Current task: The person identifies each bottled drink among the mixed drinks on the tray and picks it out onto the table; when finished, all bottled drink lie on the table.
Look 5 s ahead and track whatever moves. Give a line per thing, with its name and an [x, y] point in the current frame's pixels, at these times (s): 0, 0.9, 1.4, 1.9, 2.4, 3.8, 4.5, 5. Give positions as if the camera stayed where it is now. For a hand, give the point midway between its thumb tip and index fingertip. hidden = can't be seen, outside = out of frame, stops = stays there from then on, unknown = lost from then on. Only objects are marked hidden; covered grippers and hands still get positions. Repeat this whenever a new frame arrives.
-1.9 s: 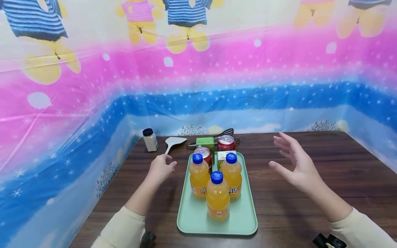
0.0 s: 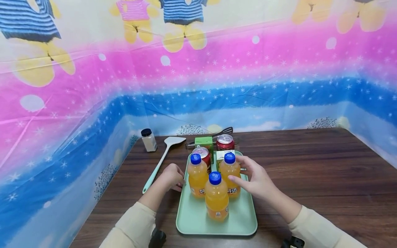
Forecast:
orange soda bottle with blue cap: [230, 176] [230, 176] [231, 176] [238, 171] [256, 155] [263, 148] stops
right hand: [224, 165] [224, 166] [225, 165] [232, 161] [250, 145] [258, 137] [259, 137] [267, 130]

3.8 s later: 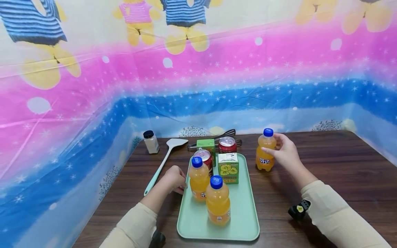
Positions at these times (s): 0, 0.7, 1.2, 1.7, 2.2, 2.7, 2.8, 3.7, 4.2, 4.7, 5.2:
orange soda bottle with blue cap: [218, 202] [218, 202] [218, 202] [218, 202] [218, 202] [218, 202] [218, 202] [218, 201] [218, 202] [219, 201] [226, 192]
right hand: [261, 140] [262, 139] [270, 132] [263, 132] [239, 150] [222, 167] [219, 172] [210, 188] [210, 188] [210, 187] [219, 179]

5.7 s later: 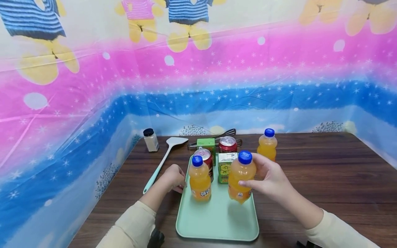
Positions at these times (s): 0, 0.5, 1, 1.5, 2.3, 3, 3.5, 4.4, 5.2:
orange soda bottle with blue cap: [241, 178] [258, 168] [267, 165] [272, 169] stops
right hand: [235, 167] [251, 156] [260, 153] [263, 155] [264, 158] [267, 155] [273, 147] [241, 166] [225, 159]

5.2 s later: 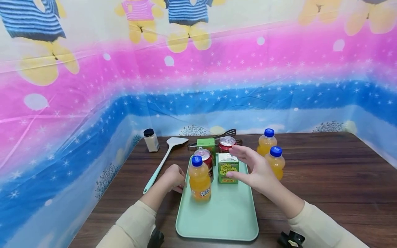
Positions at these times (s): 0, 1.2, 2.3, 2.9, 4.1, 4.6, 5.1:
orange soda bottle with blue cap: [200, 179] [200, 179] [200, 179] [200, 179] [216, 177] [244, 186] [265, 194]
right hand: [224, 159] [197, 158] [193, 164] [192, 168] [210, 164] [237, 174] [258, 181]

